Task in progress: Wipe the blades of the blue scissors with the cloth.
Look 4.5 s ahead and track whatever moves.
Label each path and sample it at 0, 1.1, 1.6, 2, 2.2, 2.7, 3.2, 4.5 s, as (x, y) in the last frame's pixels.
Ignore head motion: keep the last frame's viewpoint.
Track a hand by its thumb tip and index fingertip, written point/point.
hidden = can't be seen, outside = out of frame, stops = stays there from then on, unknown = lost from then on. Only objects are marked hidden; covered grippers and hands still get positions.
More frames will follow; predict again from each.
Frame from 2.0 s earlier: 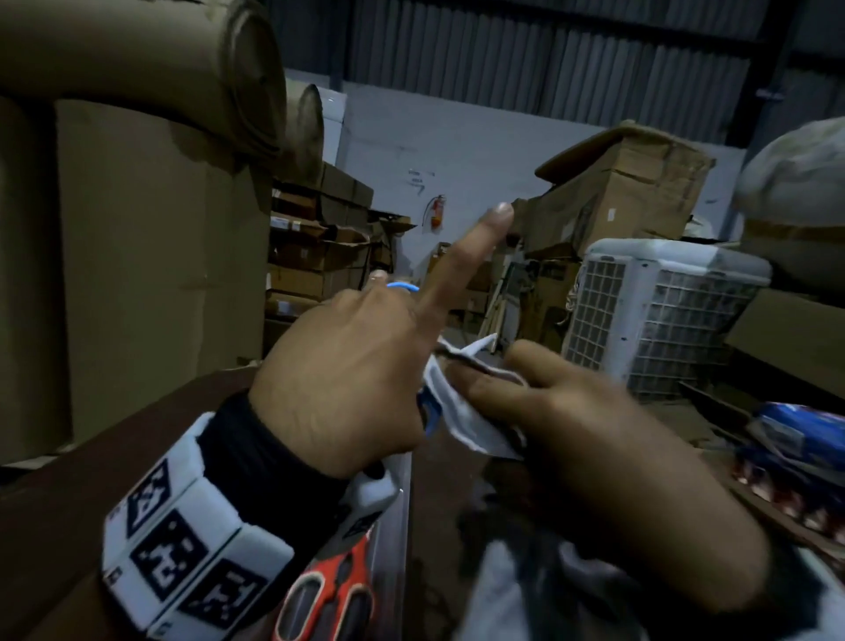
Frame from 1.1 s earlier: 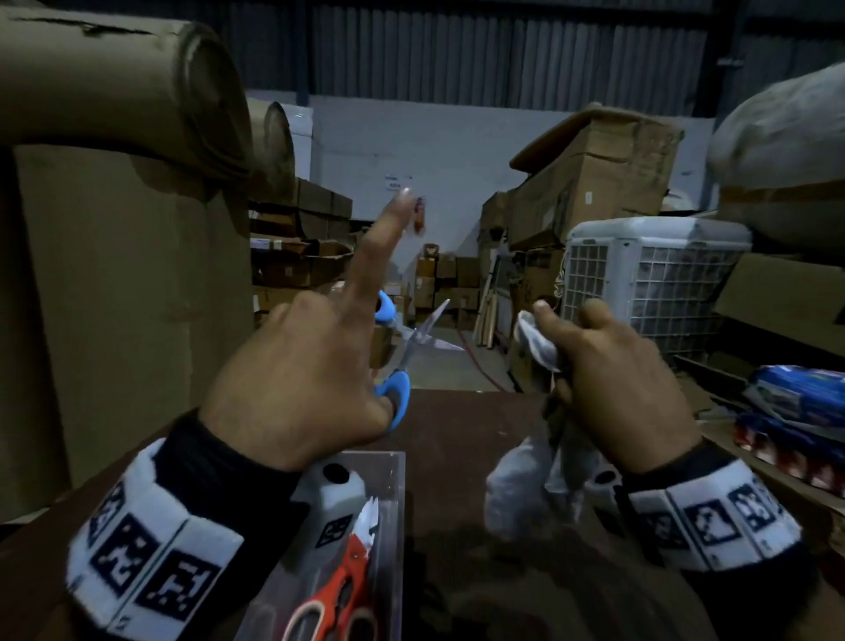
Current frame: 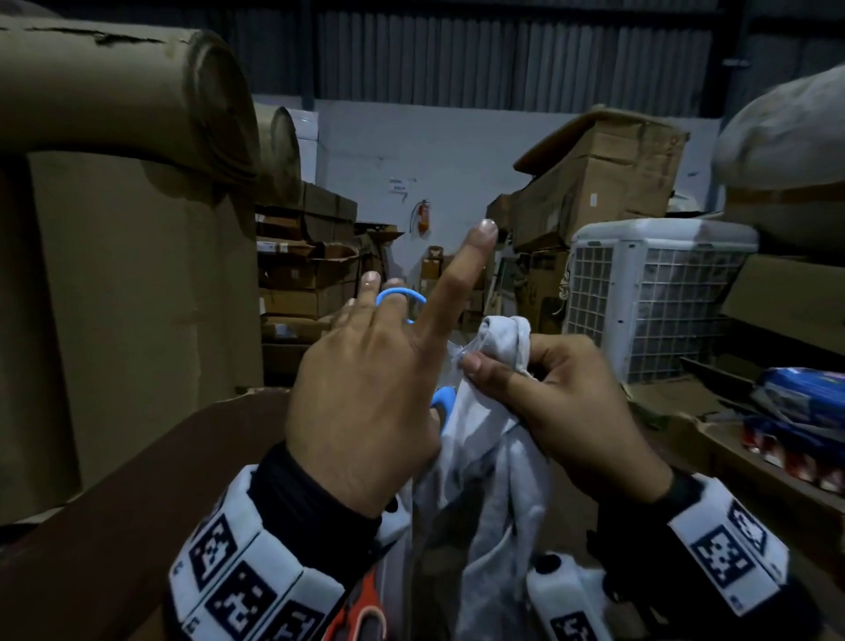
small blue scissors: (440, 367) (448, 367) (455, 401) (454, 418) (457, 418) (474, 395) (392, 345) (421, 376)
white cloth: (491, 456) (558, 461) (531, 457) (526, 504) (522, 502) (543, 492) (594, 446) (524, 440)
left hand: (443, 396)/(475, 221) (427, 405)/(441, 220) (457, 401)/(489, 246) (448, 384)/(492, 239) (459, 399)/(494, 248) (450, 414)/(474, 229) (366, 389)/(398, 183) (412, 380)/(504, 376)
right hand: (466, 358)/(476, 387) (519, 347)/(506, 357) (527, 328)/(491, 377) (491, 404)/(479, 401) (467, 411)/(479, 401) (507, 395)/(509, 377) (605, 337)/(600, 325) (545, 311)/(559, 321)

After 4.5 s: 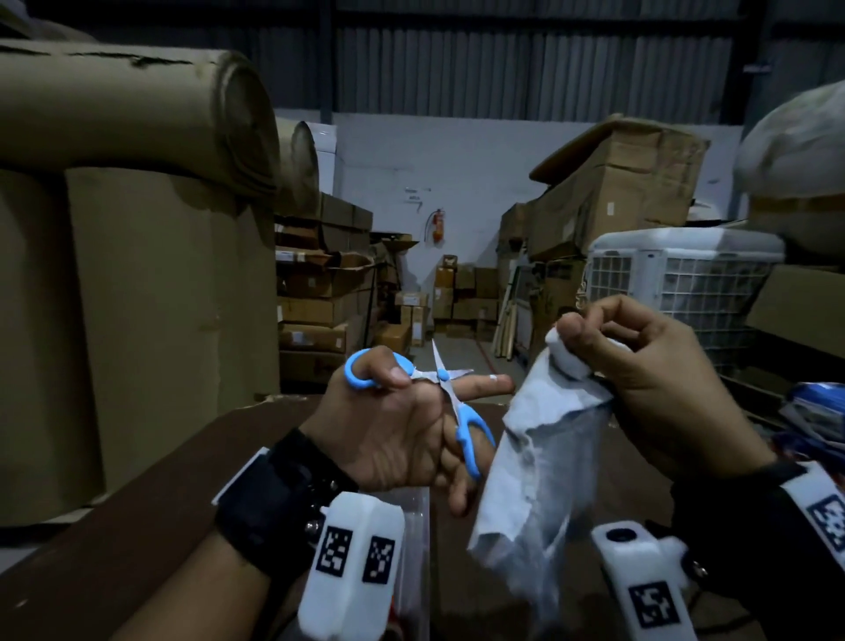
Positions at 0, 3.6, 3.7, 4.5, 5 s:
small blue scissors: (441, 390) (458, 354) (463, 348) (443, 359) (437, 343)
white cloth: (544, 456) (536, 483) (546, 467) (494, 490) (584, 444)
left hand: (433, 395)/(523, 391) (486, 418)/(512, 357) (485, 406)/(547, 353) (458, 365)/(492, 404) (448, 359)/(515, 340)
right hand: (565, 327)/(579, 336) (520, 396)/(492, 367) (540, 383)/(521, 327) (477, 408)/(472, 377) (556, 353)/(534, 309)

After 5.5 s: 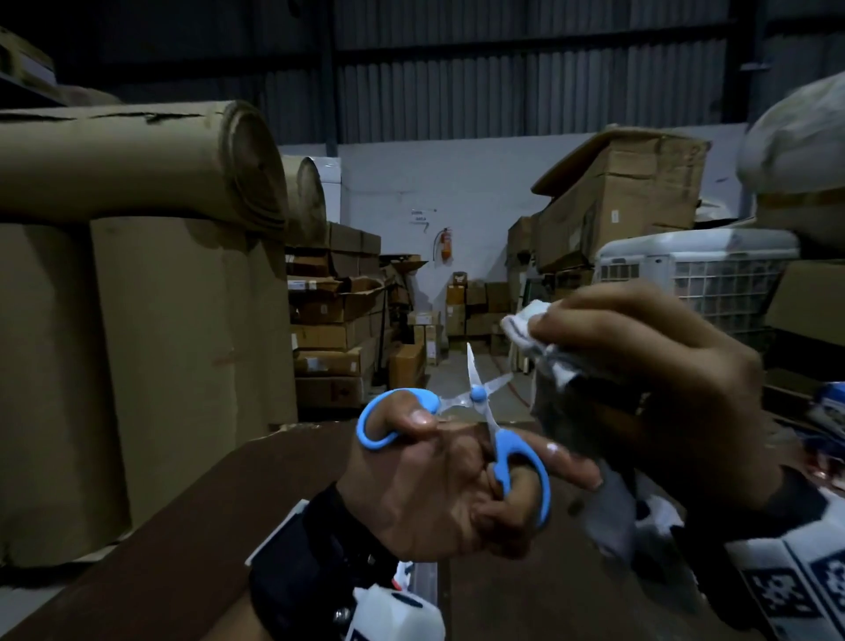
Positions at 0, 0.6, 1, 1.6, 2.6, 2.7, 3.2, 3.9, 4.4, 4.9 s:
small blue scissors: (470, 410) (459, 409) (454, 412) (458, 411) (457, 414) (461, 419) (471, 418) (527, 471) (519, 487) (515, 483)
white cloth: (574, 430) (565, 430) (540, 449) (545, 446) (564, 419) (546, 446) (598, 459) (648, 561) (601, 579) (639, 573)
left hand: (458, 409)/(570, 452) (458, 407)/(569, 463) (451, 409)/(527, 436) (451, 404)/(522, 451) (455, 420)/(538, 475) (457, 420)/(514, 459) (493, 438)/(540, 460) (501, 539)/(503, 446) (480, 531)/(485, 456) (485, 554)/(490, 482)
right hand: (551, 361)/(542, 322) (536, 388)/(522, 368) (499, 412)/(480, 385) (509, 400)/(489, 381) (544, 368)/(525, 342) (510, 394)/(489, 369) (583, 397)/(563, 358) (623, 469)/(630, 433) (563, 495)/(549, 456) (595, 512)/(580, 460)

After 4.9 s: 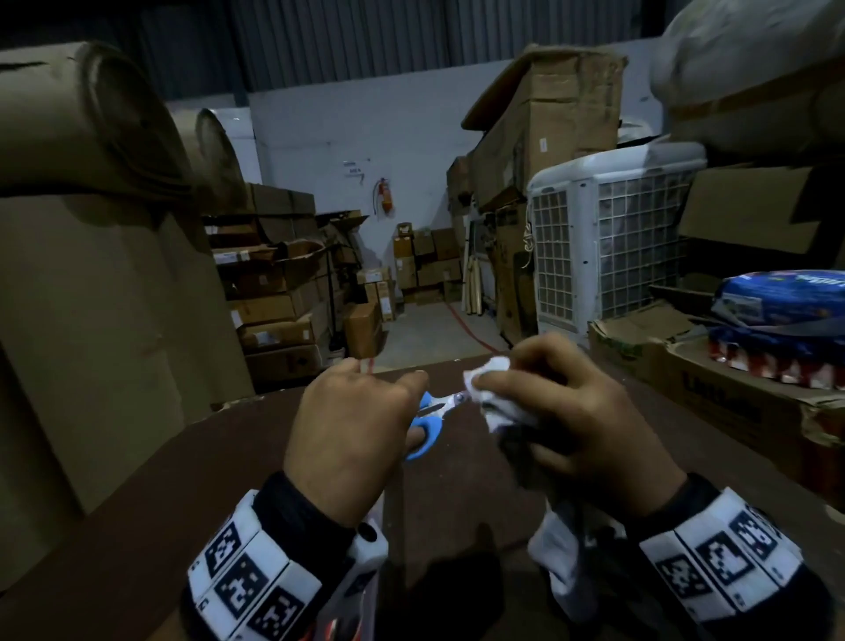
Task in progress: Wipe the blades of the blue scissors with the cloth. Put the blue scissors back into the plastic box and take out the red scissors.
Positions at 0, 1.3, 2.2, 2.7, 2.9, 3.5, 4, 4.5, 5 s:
small blue scissors: (430, 412) (428, 440) (424, 489) (327, 461) (269, 509) (312, 502) (339, 515) (326, 550) (326, 550)
white cloth: (535, 469) (563, 464) (566, 471) stops
clear plastic box: (357, 595) (357, 595) (357, 595) (357, 595) (357, 595) (357, 595) (357, 595) (357, 595) (335, 575)
left hand: (408, 482)/(406, 416) (422, 456)/(400, 434) (411, 485)/(411, 453) (346, 456)/(320, 447) (284, 498)/(265, 485) (323, 491)/(303, 470) (335, 494)/(323, 497) (309, 491)/(303, 489) (289, 537)/(281, 484)
right hand: (496, 424)/(480, 379) (548, 388)/(535, 379) (552, 401)/(551, 388) (544, 400)/(551, 385) (542, 400)/(550, 385) stops

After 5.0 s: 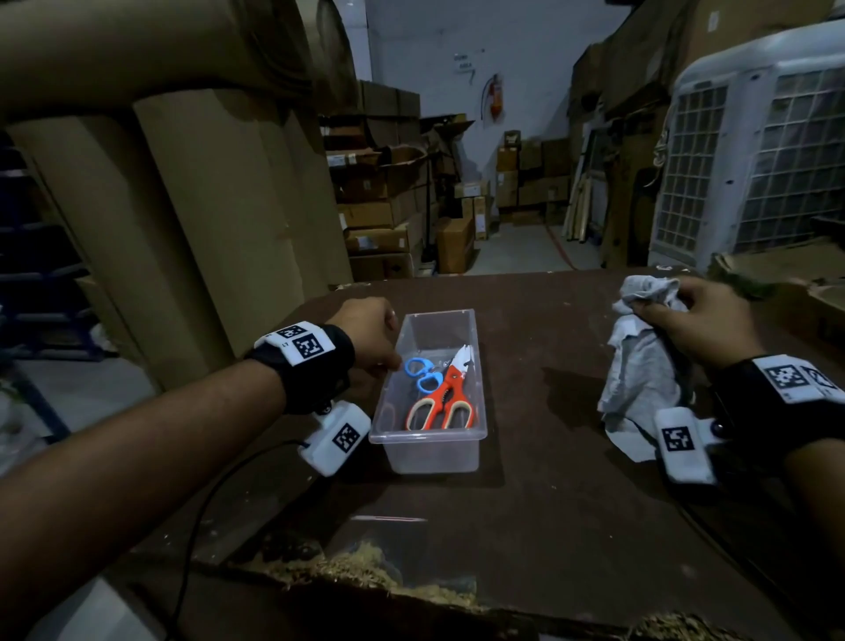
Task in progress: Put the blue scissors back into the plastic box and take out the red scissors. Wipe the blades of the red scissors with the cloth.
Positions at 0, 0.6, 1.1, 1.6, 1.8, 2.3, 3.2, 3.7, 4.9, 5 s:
white cloth: (642, 367) (639, 368) (637, 368) (639, 367) (639, 367) (639, 368) (635, 352) (569, 202) (514, 274) (517, 273)
red scissors: (448, 394) (448, 394) (454, 393) (450, 396) (444, 395) (446, 392) (405, 285) (465, 137) (449, 170) (455, 172)
left hand: (399, 368)/(395, 332) (444, 390)/(435, 381) (441, 405)/(431, 391) (431, 406)/(423, 394) (426, 392)/(423, 387) (427, 408)/(422, 384) (379, 290)/(392, 252) (453, 182)/(446, 135) (456, 230)/(431, 135) (456, 235)/(436, 145)
right hand: (632, 304)/(642, 290) (627, 305)/(637, 293) (626, 303)/(635, 292) (626, 301)/(636, 293) (627, 303)/(637, 291) (627, 303)/(636, 290) (607, 283)/(618, 260) (563, 119)/(571, 116) (494, 243)/(490, 235) (495, 242)/(489, 235)

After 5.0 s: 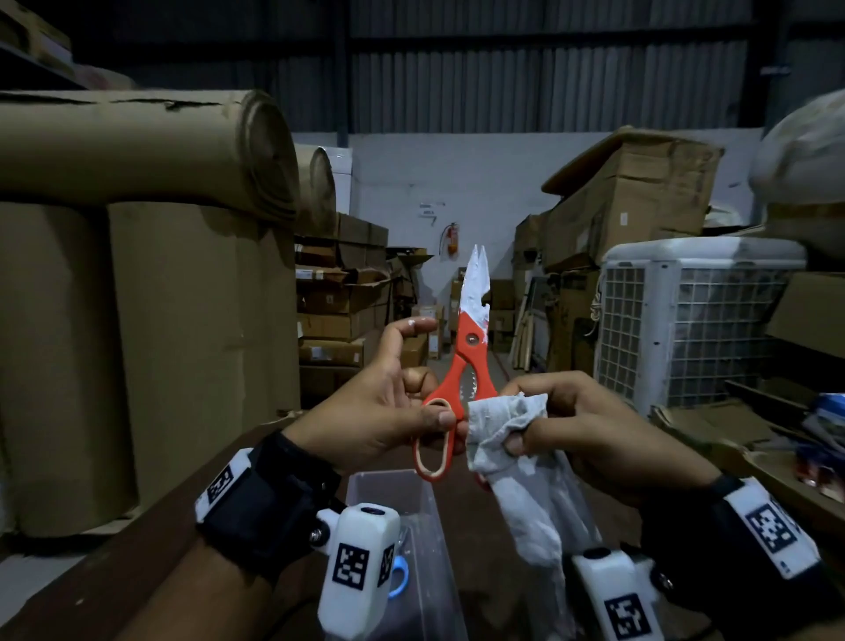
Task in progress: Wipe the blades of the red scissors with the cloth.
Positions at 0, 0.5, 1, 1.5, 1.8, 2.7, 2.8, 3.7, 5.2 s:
white cloth: (528, 482) (560, 470) (512, 472) (486, 488) (486, 492) (504, 385) (499, 389) (568, 433) (558, 423)
red scissors: (466, 366) (465, 359) (452, 335) (433, 345) (423, 345) (454, 369) (451, 369) (435, 355) (429, 355)
left hand: (456, 421)/(438, 323) (399, 373)/(379, 293) (452, 361)/(470, 361) (443, 360)/(446, 352) (429, 355)/(433, 349) (457, 374)/(459, 362) (454, 373)/(456, 361) (437, 359)/(438, 350) (428, 358)/(430, 349)
right hand: (506, 446)/(492, 428) (546, 438)/(521, 426) (501, 415)/(481, 396) (471, 443)/(456, 425) (475, 446)/(470, 428) (506, 394)/(497, 361) (500, 395)/(493, 368) (559, 356)/(532, 327) (562, 354)/(560, 351)

